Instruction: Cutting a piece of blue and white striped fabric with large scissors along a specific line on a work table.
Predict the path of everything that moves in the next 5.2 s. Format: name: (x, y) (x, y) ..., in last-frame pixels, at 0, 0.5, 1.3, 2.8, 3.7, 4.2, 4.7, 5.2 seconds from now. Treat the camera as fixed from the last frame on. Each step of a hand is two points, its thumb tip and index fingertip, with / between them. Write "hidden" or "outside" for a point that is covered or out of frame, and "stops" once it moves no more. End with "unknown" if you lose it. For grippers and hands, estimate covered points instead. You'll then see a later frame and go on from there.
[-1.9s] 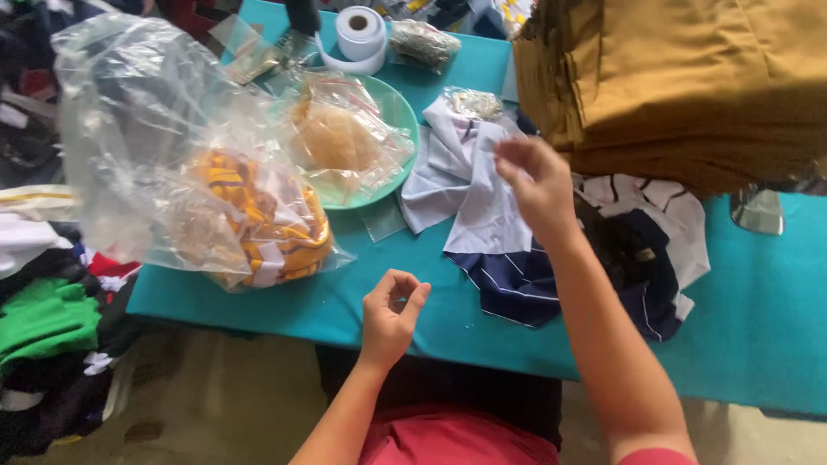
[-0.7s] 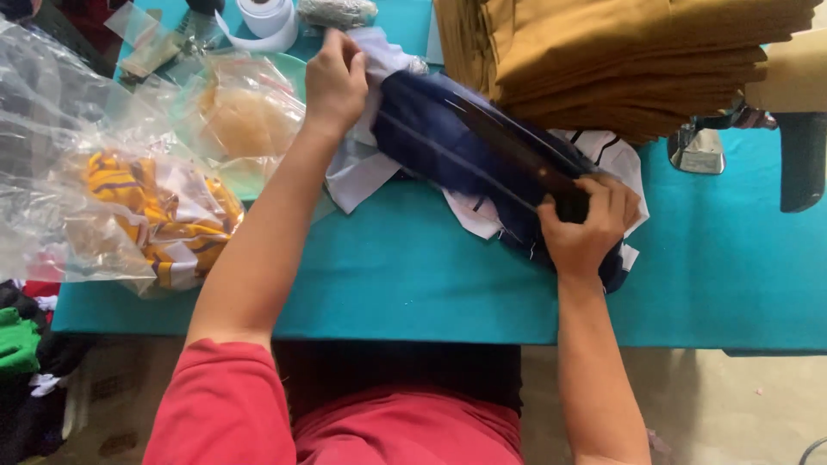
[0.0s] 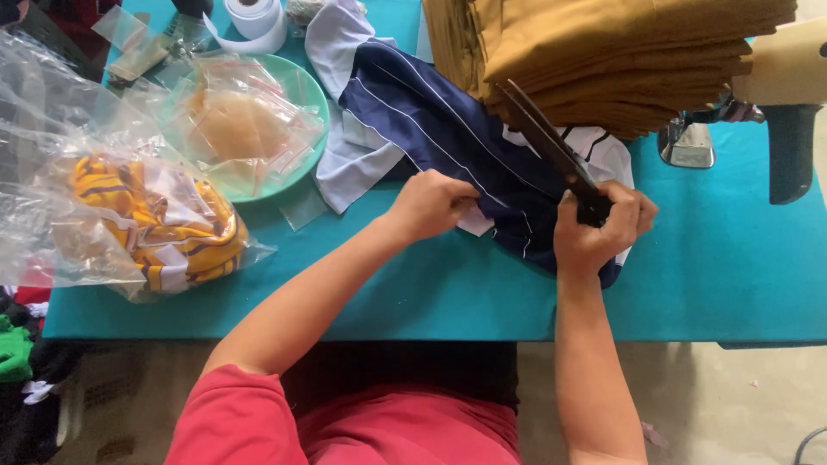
large black scissors: (566, 164) (529, 173) (501, 180) (501, 180) (501, 180) (501, 180) (501, 180) (494, 191)
navy fabric with white stripes: (459, 149) (438, 154) (415, 158) (407, 192) (417, 149) (411, 151) (418, 150) (406, 140)
left hand: (472, 202)/(473, 199) (355, 143)/(369, 138) (371, 176)/(378, 157) (375, 163)/(379, 153) (422, 13)/(412, 8) (382, 231)/(353, 225) (390, 236)/(380, 174) (348, 204)/(358, 199)
right hand: (579, 193)/(595, 192) (543, 188)/(562, 192) (440, 248)/(441, 232) (431, 244)/(454, 260) (480, 208)/(489, 208) (490, 205)/(491, 204) (512, 214)/(513, 200) (507, 227)/(536, 199)

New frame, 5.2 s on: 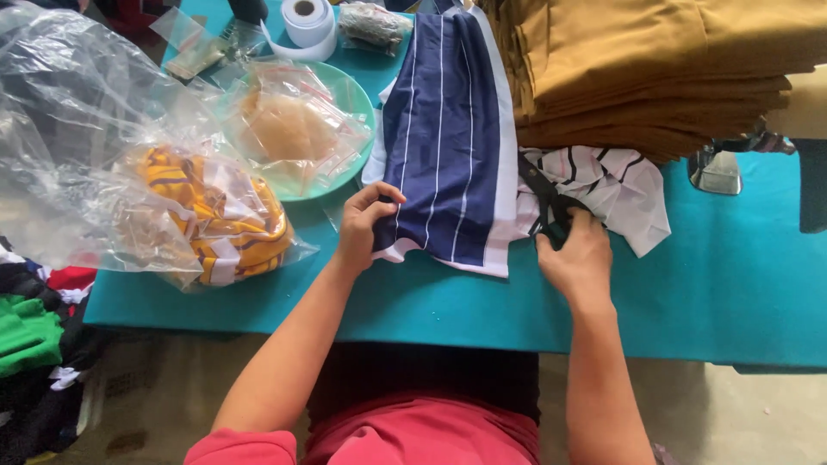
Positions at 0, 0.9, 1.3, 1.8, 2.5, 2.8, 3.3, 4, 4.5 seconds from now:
large black scissors: (548, 200) (560, 254) (563, 280) (550, 225) (505, 207) (594, 172) (511, 261) (535, 354) (505, 394)
navy fabric with white stripes: (446, 149) (449, 147) (447, 149) (447, 149) (445, 149) (465, 157) (458, 156) (463, 157) (466, 161)
left hand: (393, 207)/(403, 202) (404, 214)/(413, 213) (407, 215)/(416, 214) (403, 208)/(415, 203) (428, 236)/(436, 211) (453, 273)/(460, 244) (444, 276)/(456, 251) (457, 263)/(461, 243) (452, 252)/(464, 239)
right hand: (542, 237)/(571, 212) (589, 289)/(575, 291) (541, 356)/(554, 333) (519, 265)/(547, 242) (510, 259)/(526, 234) (574, 229)/(604, 212) (500, 326)/(498, 288) (551, 425)/(510, 353) outside/(485, 395)

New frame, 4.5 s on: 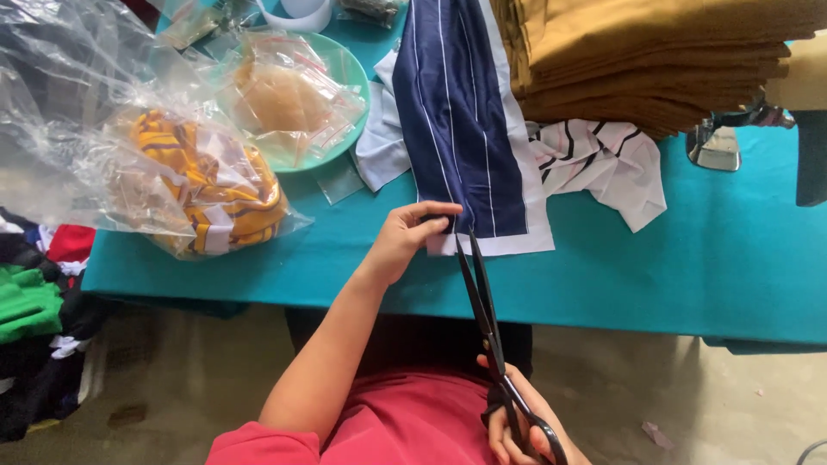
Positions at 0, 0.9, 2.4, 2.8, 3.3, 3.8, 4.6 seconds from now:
large black scissors: (491, 342) (477, 340) (455, 314) (454, 308) (455, 305) (455, 309) (452, 296)
left hand: (447, 222)/(460, 210) (451, 230)/(460, 201) (445, 234)/(449, 192) (450, 248)/(445, 185) (449, 251)/(444, 186) (438, 225)/(442, 188) (444, 245)/(437, 181)
right hand: (538, 431)/(477, 361) (512, 418)/(463, 358) (440, 381)/(447, 326) (443, 378)/(442, 320) (438, 370)/(447, 317) (439, 375)/(447, 321) (437, 363)/(442, 311)

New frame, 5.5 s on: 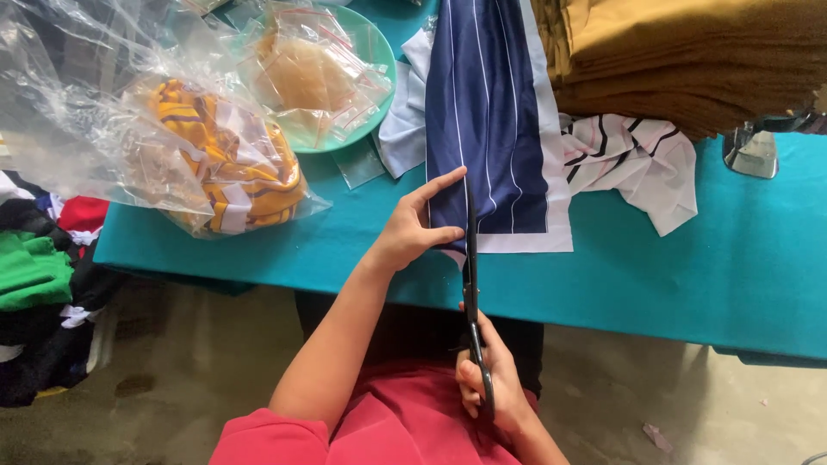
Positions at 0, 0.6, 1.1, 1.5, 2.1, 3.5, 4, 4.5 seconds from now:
large black scissors: (472, 291) (471, 278) (470, 283) (472, 280) (469, 265) (468, 256) (459, 235) (455, 240)
left hand: (464, 232)/(464, 172) (465, 237)/(458, 166) (461, 215)/(460, 167) (457, 211)/(457, 155) (457, 228)/(454, 157) (450, 199)/(451, 136) (451, 204)/(443, 131) (449, 197)/(440, 131)
right hand: (458, 361)/(462, 302) (461, 361)/(461, 292) (452, 347)/(463, 294) (461, 348)/(463, 292) (458, 337)/(457, 281) (460, 327)/(459, 276) (451, 300)/(446, 256) (437, 298)/(445, 256)

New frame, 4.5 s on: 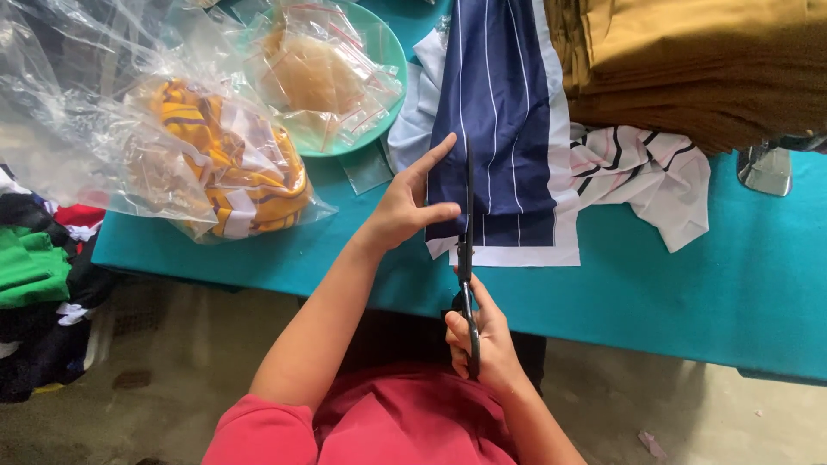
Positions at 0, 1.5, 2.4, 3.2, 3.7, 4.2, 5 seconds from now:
large black scissors: (465, 252) (462, 235) (461, 231) stops
left hand: (461, 208)/(454, 139) (455, 193)/(440, 110) (453, 185)/(436, 108) (446, 152)/(433, 106) (450, 176)/(449, 111) (452, 181)/(435, 106) (437, 147)/(427, 113)
right hand: (446, 312)/(453, 266) (443, 296)/(449, 253) (449, 295)/(448, 251) (439, 288)/(447, 246) (445, 290)/(447, 249) (449, 288)/(448, 245) (438, 289)/(447, 248)

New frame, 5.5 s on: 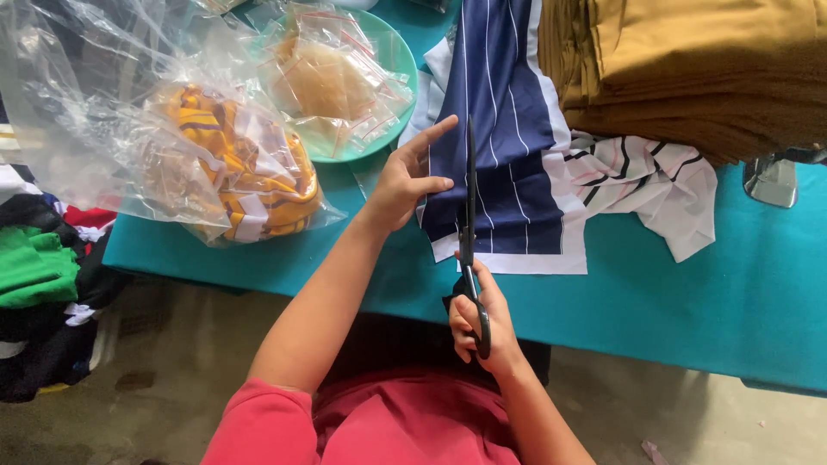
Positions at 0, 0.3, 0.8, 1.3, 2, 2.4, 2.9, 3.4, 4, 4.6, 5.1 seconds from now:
left hand: (452, 184)/(447, 116) (456, 186)/(446, 112) (456, 186)/(445, 113) (445, 149)/(439, 118) (456, 185)/(443, 112) (456, 184)/(441, 110) (441, 152)/(433, 114) (447, 176)/(429, 105) stops
right hand: (457, 296)/(456, 255) (460, 290)/(457, 249) (453, 291)/(457, 248) (454, 297)/(454, 255) (462, 292)/(454, 251) (456, 290)/(456, 248) (456, 291)/(457, 247) (458, 295)/(454, 254) (455, 287)/(450, 246) (452, 286)/(452, 244) (442, 287)/(451, 246)

